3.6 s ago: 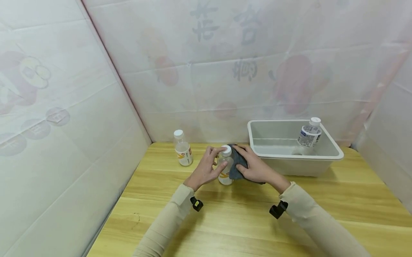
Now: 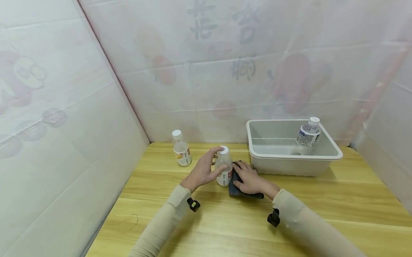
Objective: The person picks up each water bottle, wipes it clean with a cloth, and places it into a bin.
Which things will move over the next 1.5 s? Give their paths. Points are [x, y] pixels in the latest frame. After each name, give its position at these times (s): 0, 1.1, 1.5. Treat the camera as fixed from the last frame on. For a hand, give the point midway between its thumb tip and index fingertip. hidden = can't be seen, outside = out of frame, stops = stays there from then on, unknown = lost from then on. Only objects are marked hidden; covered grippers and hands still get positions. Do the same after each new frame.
clear bottle with orange and white label: [223, 167] [228, 151] [233, 144]
left hand: [231, 158] [234, 141] [240, 133]
right hand: [239, 173] [266, 155] [295, 149]

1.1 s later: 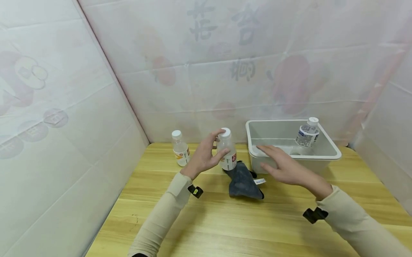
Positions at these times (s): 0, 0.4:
clear bottle with orange and white label: [227, 151] [232, 144]
left hand: [233, 141] [240, 133]
right hand: [265, 155] [294, 149]

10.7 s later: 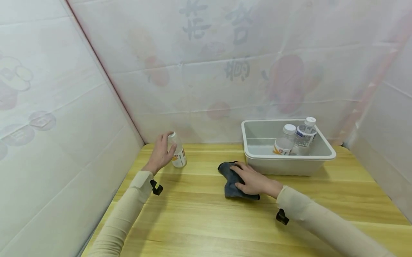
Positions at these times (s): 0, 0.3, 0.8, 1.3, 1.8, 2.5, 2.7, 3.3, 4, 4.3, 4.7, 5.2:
clear bottle with orange and white label: [177, 151] [177, 151] [178, 151] [180, 152] [190, 157] [203, 164] [206, 164] [211, 165] stops
dark gray cloth: [236, 181] [236, 181] [235, 181] [234, 178] [230, 173] [225, 167] [225, 164] [226, 161] [225, 157] stops
left hand: [180, 138] [181, 139] [182, 140] [184, 142] [197, 148] [212, 156] [215, 157] [219, 156] [221, 156] [220, 158] stops
right hand: [239, 176] [238, 178] [237, 178] [239, 175] [235, 169] [231, 163] [231, 160] [230, 157] [228, 150] [227, 149] [227, 150] [223, 152]

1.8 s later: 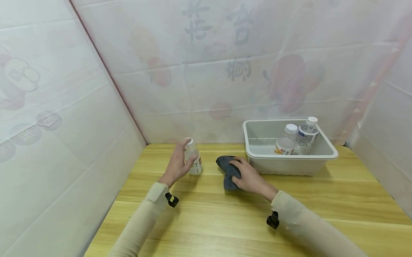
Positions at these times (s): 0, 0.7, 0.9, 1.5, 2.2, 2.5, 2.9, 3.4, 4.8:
clear bottle with orange and white label: [192, 157] [205, 164] [208, 164] [213, 165] stops
dark gray cloth: [232, 173] [227, 166] [227, 164] [228, 161] [227, 157] [226, 156] [225, 157] [224, 158] [223, 160]
left hand: [199, 148] [214, 156] [217, 156] [221, 156] [223, 156] [222, 158] stops
right hand: [237, 169] [233, 163] [233, 160] [232, 156] [230, 150] [229, 148] [228, 150] [225, 152] [223, 155]

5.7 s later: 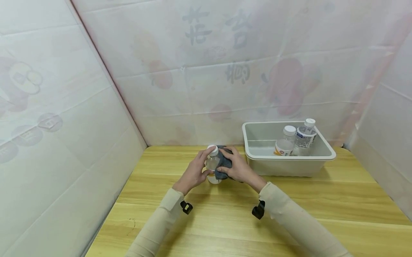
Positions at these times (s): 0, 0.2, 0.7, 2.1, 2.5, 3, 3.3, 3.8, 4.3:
dark gray cloth: [225, 163] [225, 167] [226, 172] [228, 168] [229, 164] stops
right hand: [225, 158] [226, 161] [226, 166] [229, 162] [229, 158] stops

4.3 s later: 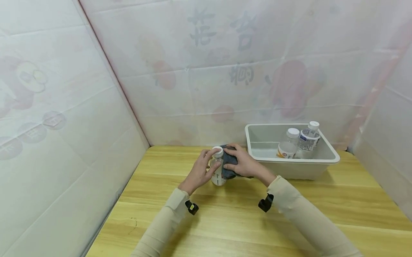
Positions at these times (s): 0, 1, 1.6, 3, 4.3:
dark gray cloth: [230, 162] [231, 170] [231, 172] [233, 176] [234, 164]
right hand: [230, 157] [230, 163] [230, 166] [233, 169] [233, 159]

